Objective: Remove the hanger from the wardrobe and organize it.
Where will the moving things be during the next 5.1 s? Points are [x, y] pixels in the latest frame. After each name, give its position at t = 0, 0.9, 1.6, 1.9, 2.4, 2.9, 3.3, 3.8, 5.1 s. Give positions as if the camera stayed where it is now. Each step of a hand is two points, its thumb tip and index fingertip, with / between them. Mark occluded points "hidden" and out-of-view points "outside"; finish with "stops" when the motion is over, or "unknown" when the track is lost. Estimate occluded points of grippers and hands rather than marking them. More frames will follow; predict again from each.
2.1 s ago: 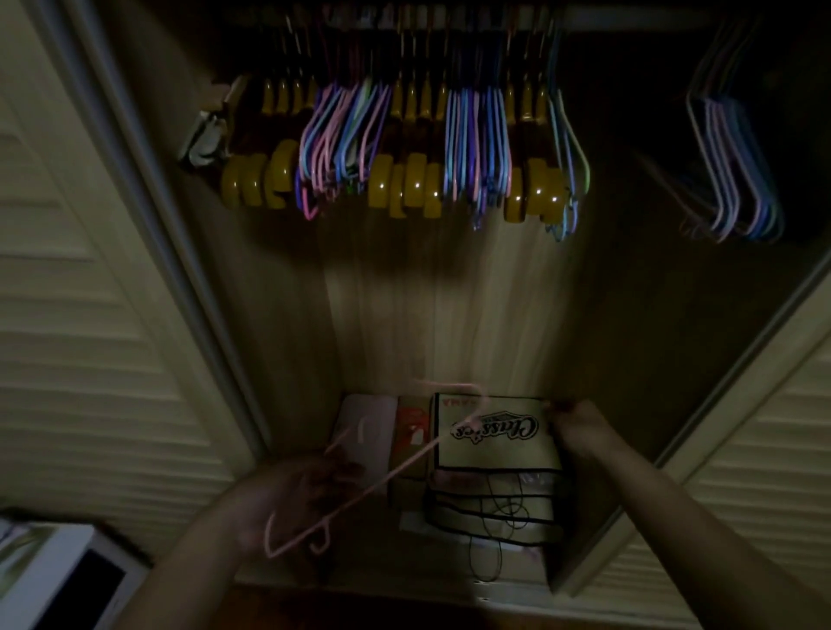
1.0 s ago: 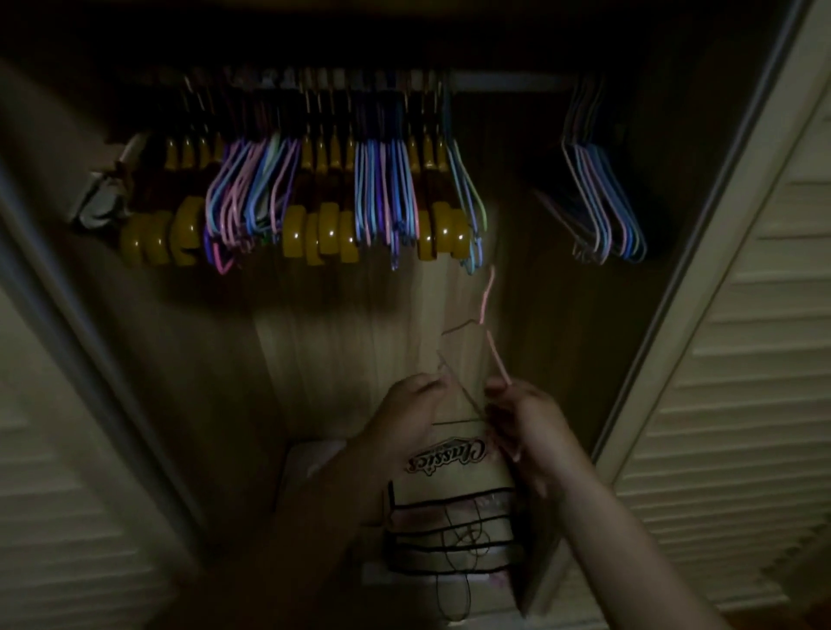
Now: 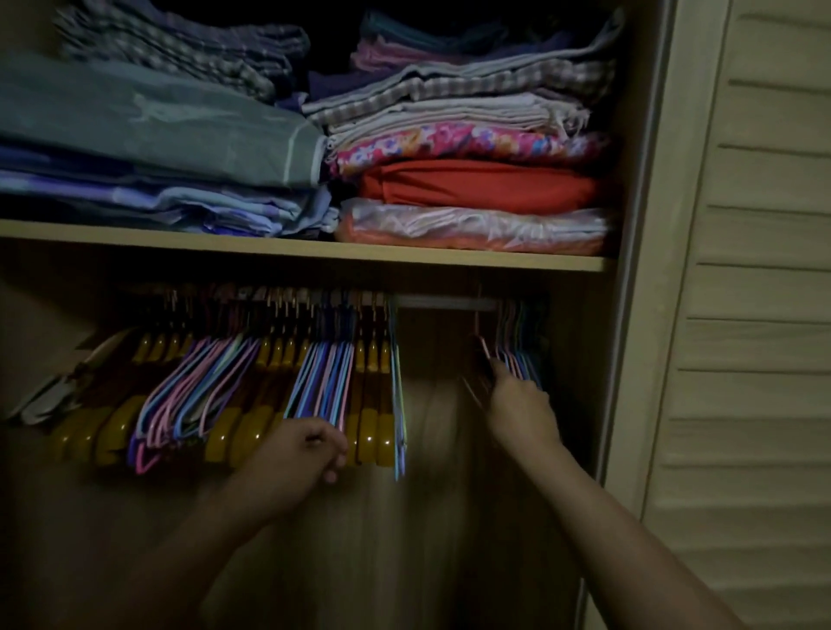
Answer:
pink wire hanger: [486, 370] [500, 372] [503, 397] [503, 397] [503, 397] hidden hidden hidden hidden
green wire hanger: [514, 370] hidden hidden hidden [449, 570] outside outside outside [470, 390]
left hand: [332, 442]/[344, 455] [349, 466]/[359, 476] [301, 439]/[318, 450] [295, 440]/[313, 449] outside outside outside outside [323, 461]/[338, 471]
right hand: [492, 392]/[492, 360] [498, 409]/[500, 383] [416, 392]/[422, 367] [448, 365]/[448, 350] [447, 559]/[435, 562] outside outside outside [494, 405]/[488, 426]

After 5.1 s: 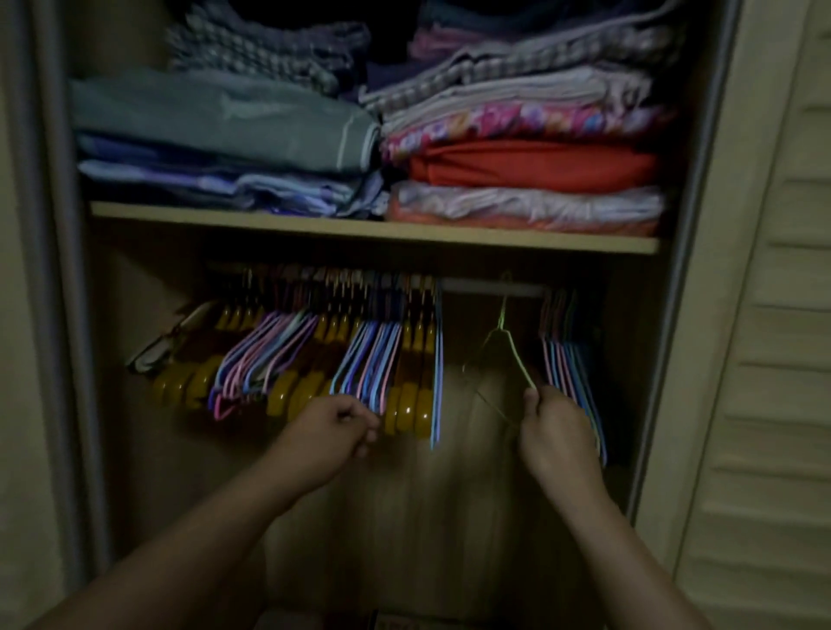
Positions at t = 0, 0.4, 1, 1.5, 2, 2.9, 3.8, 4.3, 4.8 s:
green wire hanger: [506, 370] [504, 358] [541, 355] [546, 384] [546, 384] [546, 384] hidden hidden hidden
lavender-blue wire hanger: [440, 377] [440, 377] [440, 377] [441, 371] [494, 369] [508, 348] stops
light blue wire hanger: [436, 377] [436, 377] [436, 377] [436, 377] [436, 377] [452, 367] [533, 391] stops
gold metal hanger: [426, 379] [426, 379] [426, 379] [426, 379] [426, 379] [426, 379] [426, 379] [444, 355] [456, 416]
left hand: [360, 418]/[374, 429] [337, 428]/[352, 439] [350, 448]/[365, 457] [366, 445]/[382, 450] [355, 453]/[366, 463] [363, 442]/[375, 450] [369, 436]/[382, 443] [330, 446]/[343, 453] [357, 509]/[369, 516]
right hand: [527, 384]/[520, 404] [495, 393]/[505, 356] [504, 393]/[517, 365] [431, 392]/[449, 373] [504, 394]/[503, 371] [455, 417]/[450, 379] [453, 384]/[462, 372] [435, 366]/[431, 372] [460, 411]/[458, 423]

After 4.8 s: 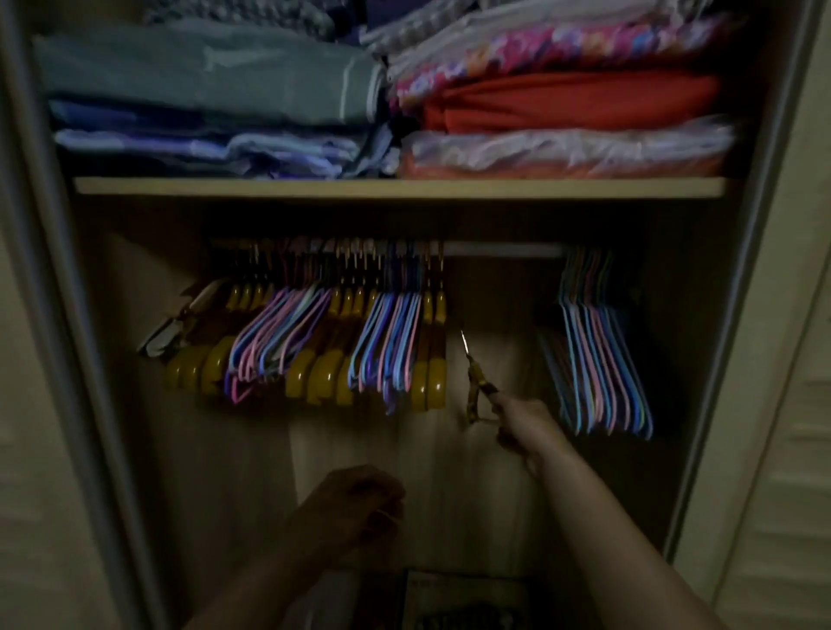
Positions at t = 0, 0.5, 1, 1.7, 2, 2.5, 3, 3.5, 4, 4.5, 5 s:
gold metal hanger: [483, 390] outside outside [241, 552] [212, 554] [79, 509] [8, 490] outside outside [42, 479] [115, 382]
bunch of pink and multicolored hangers: [275, 338] [275, 338] [275, 338] [275, 338] [275, 338] [281, 316] [292, 324] [306, 324] [329, 322] [354, 326] [338, 316]
bunch of four gold hangers: [332, 344] [332, 344] [332, 344] [332, 344] [332, 344] [332, 344] [321, 345] [335, 346] [360, 342] [383, 347] [369, 340]
bunch of blue and purple hangers: [386, 344] [386, 344] [386, 344] [386, 344] [386, 344] [386, 344] [382, 345] [392, 343] [418, 343] [441, 342] [425, 345]
left hand: [386, 494]/[399, 501] outside outside [112, 557]/[145, 523] [76, 564]/[115, 528] outside/[9, 468] outside outside outside outside/[13, 453] [109, 378]/[115, 373]
right hand: [489, 385]/[487, 399] outside [443, 610]/[433, 627] [360, 386]/[355, 408] [342, 380]/[336, 399] [201, 353]/[216, 319] [226, 398]/[238, 334] [291, 378]/[265, 347] [314, 369]/[292, 338] [342, 374]/[317, 339] [314, 376]/[298, 346]

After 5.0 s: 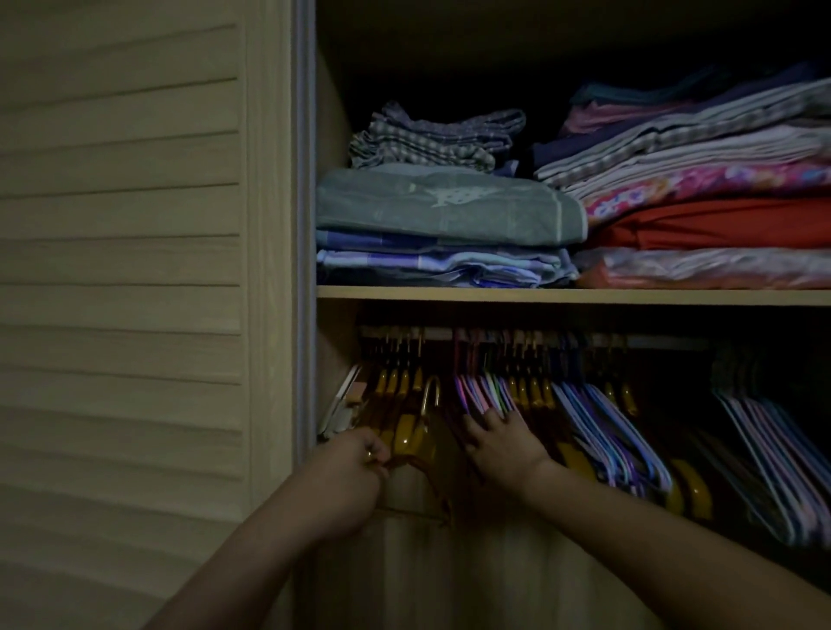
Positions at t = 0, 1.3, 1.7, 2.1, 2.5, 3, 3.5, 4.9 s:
gold metal hanger: [415, 470] [409, 442] [433, 407] [431, 396] [437, 385] [426, 406] [424, 416] [424, 416]
gold metal hanger: [666, 452] [666, 452] [666, 452] [666, 452] [666, 452] [666, 452] [723, 448] [698, 426]
bunch of pink and multicolored hangers: [487, 403] [530, 414] [513, 412] [514, 409] [503, 400] [502, 424] stops
bunch of four gold hangers: [552, 431] [587, 433] [572, 435] stops
bunch of blue and purple hangers: [610, 438] [657, 435] [639, 438] stops
left hand: [383, 465]/[391, 461] [394, 449]/[407, 449] [431, 418]/[443, 410] [438, 413]/[442, 397] [446, 404]/[447, 385] [441, 423]/[433, 399] [514, 479]/[509, 452] [591, 505]/[621, 503]
right hand: [489, 465]/[465, 434] [525, 483]/[511, 456] [496, 460]/[465, 437] [477, 469]/[480, 457] [481, 457]/[467, 436] [516, 478]/[500, 444] [738, 504]/[728, 486] [709, 402]/[703, 409]

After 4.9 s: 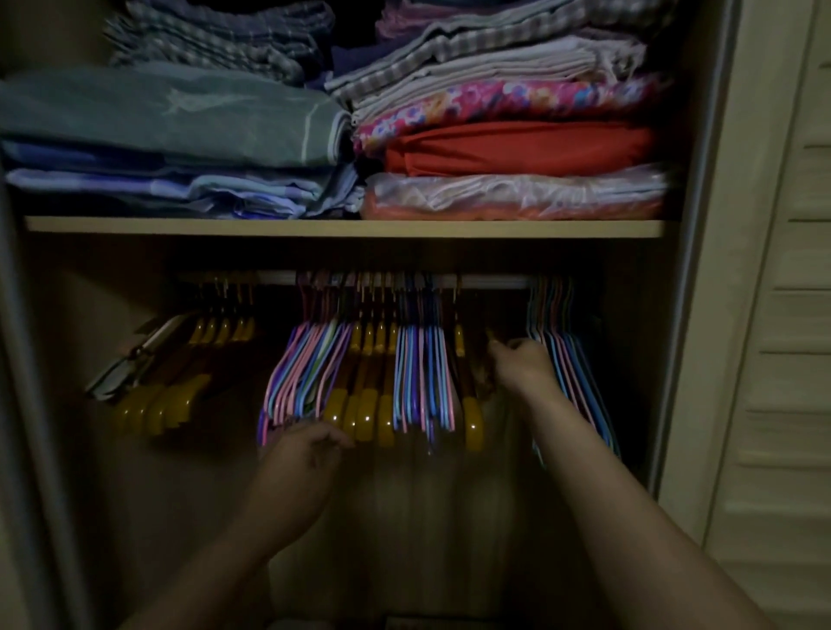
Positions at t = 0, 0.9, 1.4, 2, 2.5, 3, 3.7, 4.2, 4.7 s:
gold metal hanger: [491, 364] outside outside [183, 435] [231, 336] [239, 356] [238, 367] stops
gold metal hanger: [467, 387] [467, 387] [467, 387] [467, 387] [467, 387] [467, 387] [459, 387] [479, 349] [435, 624]
left hand: [337, 449]/[356, 447] outside outside [136, 475]/[131, 485] [222, 361]/[222, 364] [237, 373]/[231, 387] [256, 408]/[266, 384] [255, 434]/[270, 414] outside
right hand: [493, 340]/[495, 346] outside outside [348, 510]/[337, 519] [373, 494]/[363, 502] [422, 510]/[413, 513] [453, 400]/[451, 407] [479, 348]/[467, 364] [453, 605]/outside

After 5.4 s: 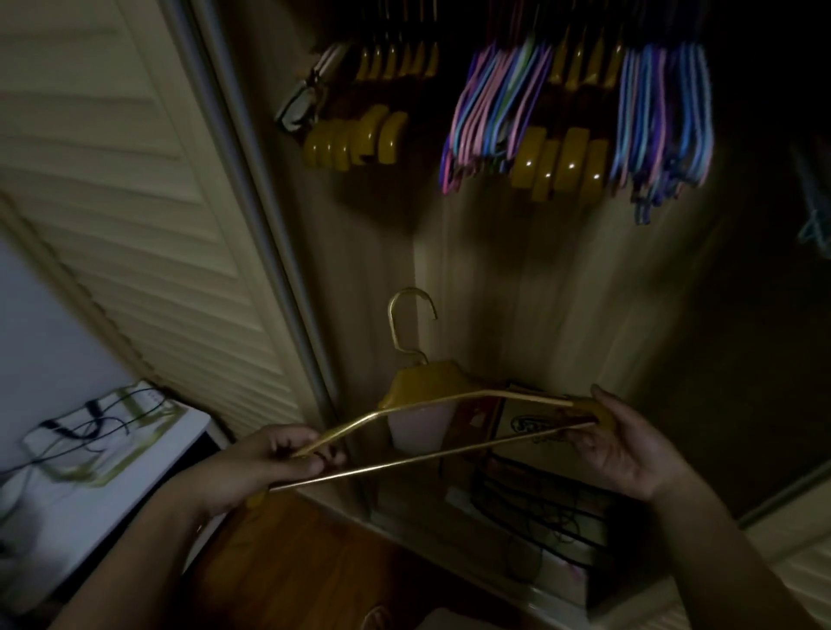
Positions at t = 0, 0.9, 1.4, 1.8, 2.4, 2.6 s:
gold metal hanger: [428, 418] [395, 246] [425, 87] [438, 51] [431, 81] [427, 75]
left hand: [325, 461]/[335, 455] [355, 287]/[364, 299] [408, 112]/[401, 117] [446, 56]/[446, 74] [441, 140]/[420, 92] [435, 143]/[420, 102]
right hand: [589, 394]/[563, 411] [620, 256]/[616, 255] [686, 201]/[679, 208] [686, 223]/[671, 232] [724, 149]/[705, 149] [702, 115]/[688, 140]

